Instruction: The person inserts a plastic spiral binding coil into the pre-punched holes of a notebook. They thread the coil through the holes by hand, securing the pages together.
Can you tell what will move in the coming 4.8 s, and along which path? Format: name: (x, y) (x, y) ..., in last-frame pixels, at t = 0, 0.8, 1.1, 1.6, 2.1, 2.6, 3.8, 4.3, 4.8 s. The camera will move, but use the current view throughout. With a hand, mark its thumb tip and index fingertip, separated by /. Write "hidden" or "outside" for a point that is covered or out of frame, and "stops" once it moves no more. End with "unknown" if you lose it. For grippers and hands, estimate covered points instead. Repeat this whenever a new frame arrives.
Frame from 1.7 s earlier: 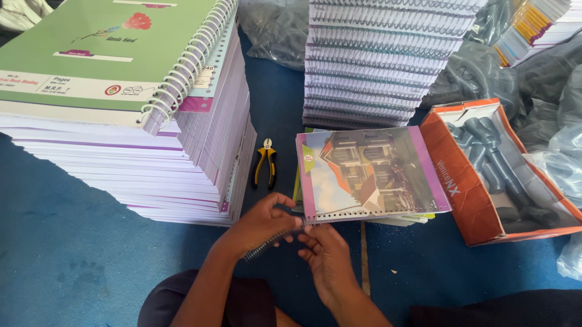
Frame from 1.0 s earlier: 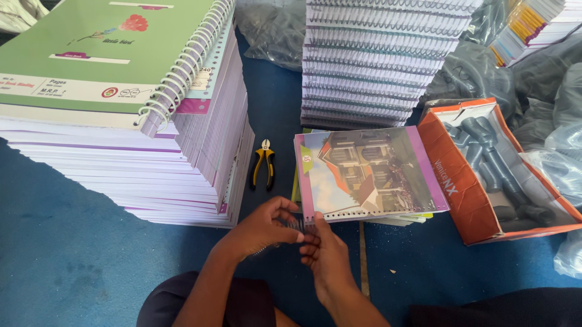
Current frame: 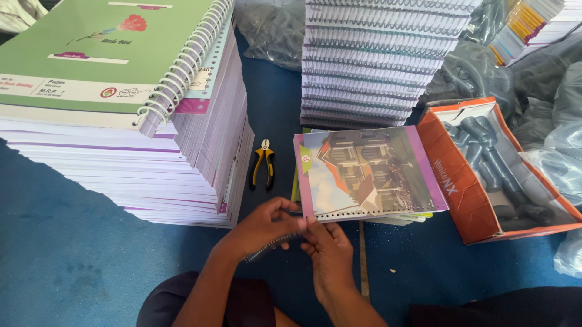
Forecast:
dark plastic spiral binding coil: (277, 240) (282, 237) (285, 232) (284, 238) (286, 233) (286, 232) (288, 235) (293, 234) (291, 239)
left hand: (302, 223)/(298, 215) (299, 225)/(295, 213) (303, 235)/(299, 211) (304, 227)/(297, 211) (303, 235)/(298, 210) (302, 233)/(294, 212) (299, 225)/(294, 214) (302, 221)/(299, 217) (302, 229)/(299, 219)
right hand: (312, 219)/(311, 220) (322, 223)/(311, 229) (324, 216)/(311, 231) (324, 216)/(307, 231) (319, 220)/(316, 224) (314, 223)/(313, 229) (317, 226)/(318, 221) (320, 227)/(315, 225) (326, 220)/(315, 224)

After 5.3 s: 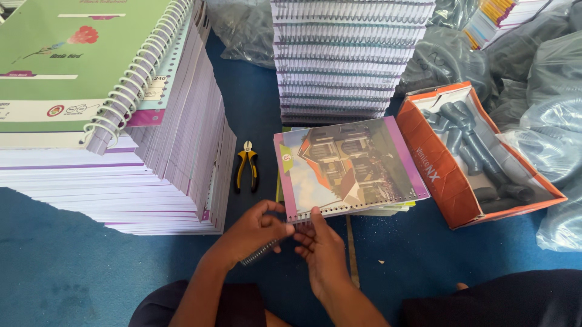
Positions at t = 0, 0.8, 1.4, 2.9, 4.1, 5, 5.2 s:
dark plastic spiral binding coil: (276, 240) (279, 234) (281, 236) (286, 226) stops
right hand: (317, 210)/(302, 223) (303, 224)/(303, 214) (314, 215)/(302, 218) (307, 214)/(307, 218) (326, 204)/(311, 214) (316, 208)/(306, 214) (308, 219)/(310, 211)

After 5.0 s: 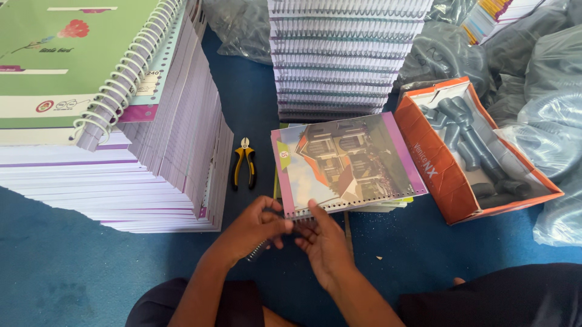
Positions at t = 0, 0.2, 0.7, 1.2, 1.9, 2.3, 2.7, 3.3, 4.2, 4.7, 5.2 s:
dark plastic spiral binding coil: (284, 223) (284, 227) (284, 229) (289, 223) (284, 222) (288, 219) (289, 220) (289, 223) (288, 221) (292, 217) (295, 217)
left hand: (289, 223)/(281, 213) (286, 214)/(283, 219) (289, 221)/(284, 218) (291, 226)/(284, 209) (280, 214)/(275, 205) (290, 225)/(279, 203) (293, 227)/(281, 199) (286, 219)/(274, 202) (281, 208)/(277, 210) (287, 220)/(272, 199) (284, 217)/(270, 200)
right hand: (313, 205)/(303, 211) (306, 216)/(308, 208) (314, 210)/(310, 209) (331, 207)/(315, 207) (312, 208)/(308, 204) (312, 204)/(302, 212) (306, 206)/(304, 213) (310, 203)/(304, 214) (324, 197)/(311, 210) (317, 203)/(311, 208) (315, 207)/(313, 208)

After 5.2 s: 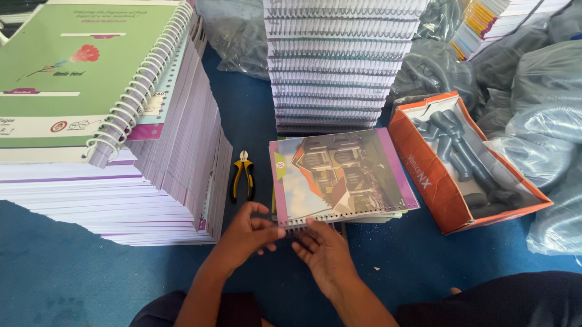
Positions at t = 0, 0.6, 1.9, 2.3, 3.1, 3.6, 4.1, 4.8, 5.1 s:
left hand: (282, 230)/(268, 213) (278, 220)/(275, 216) (288, 241)/(277, 217) (281, 225)/(271, 214) (289, 238)/(277, 212) (291, 240)/(278, 212) (282, 224)/(274, 216) (285, 239)/(276, 217) (277, 217)/(275, 225)
right hand: (313, 219)/(310, 219) (337, 211)/(317, 214) (335, 212)/(316, 217) (330, 212)/(316, 216) (317, 215)/(315, 224) (340, 209)/(316, 222) (333, 210)/(318, 216) (322, 210)/(313, 222) (316, 223)/(315, 218)

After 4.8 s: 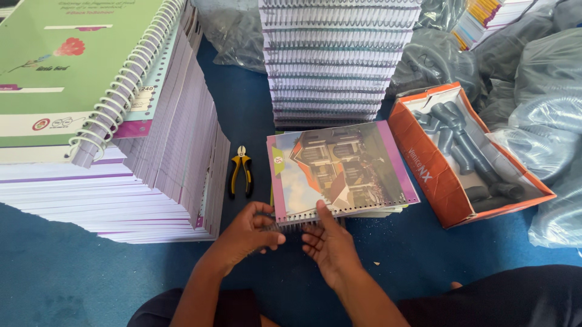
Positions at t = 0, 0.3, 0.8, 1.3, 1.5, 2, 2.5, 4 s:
left hand: (283, 235)/(274, 212) (274, 213)/(273, 220) (274, 213)/(274, 220) (275, 215)/(274, 219) (285, 235)/(274, 211) (279, 220)/(268, 209) (277, 217)/(270, 215) (276, 213)/(275, 219)
right hand: (320, 205)/(312, 218) (314, 218)/(314, 214) (323, 213)/(316, 213) (343, 206)/(321, 213) (342, 201)/(321, 225) (334, 205)/(321, 217) (321, 213)/(319, 210) (349, 202)/(325, 215)

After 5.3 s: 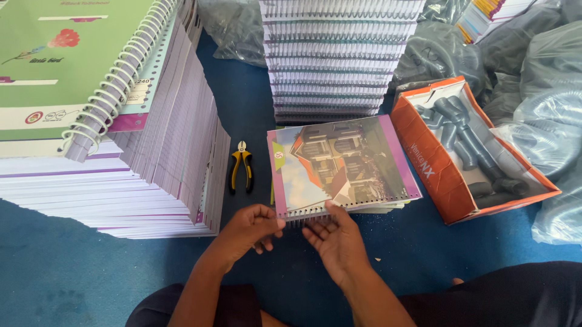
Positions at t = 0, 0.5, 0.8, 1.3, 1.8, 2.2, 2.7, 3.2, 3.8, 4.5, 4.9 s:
left hand: (283, 221)/(277, 223) (283, 222)/(273, 204) (281, 215)/(275, 212) (274, 218)/(263, 205) (278, 213)/(273, 231) (283, 211)/(289, 219) (280, 198)/(290, 209) (282, 202)/(288, 211) (283, 214)/(279, 211) (287, 210)/(282, 207) (288, 198)/(291, 209)
right hand: (330, 202)/(319, 207) (332, 200)/(323, 210) (332, 204)/(328, 211) (328, 204)/(320, 206) (325, 197)/(323, 220) (325, 195)/(325, 222) (341, 200)/(325, 206) (349, 205)/(331, 207) (343, 197)/(328, 206) (327, 202)/(327, 210) (321, 213)/(325, 203)

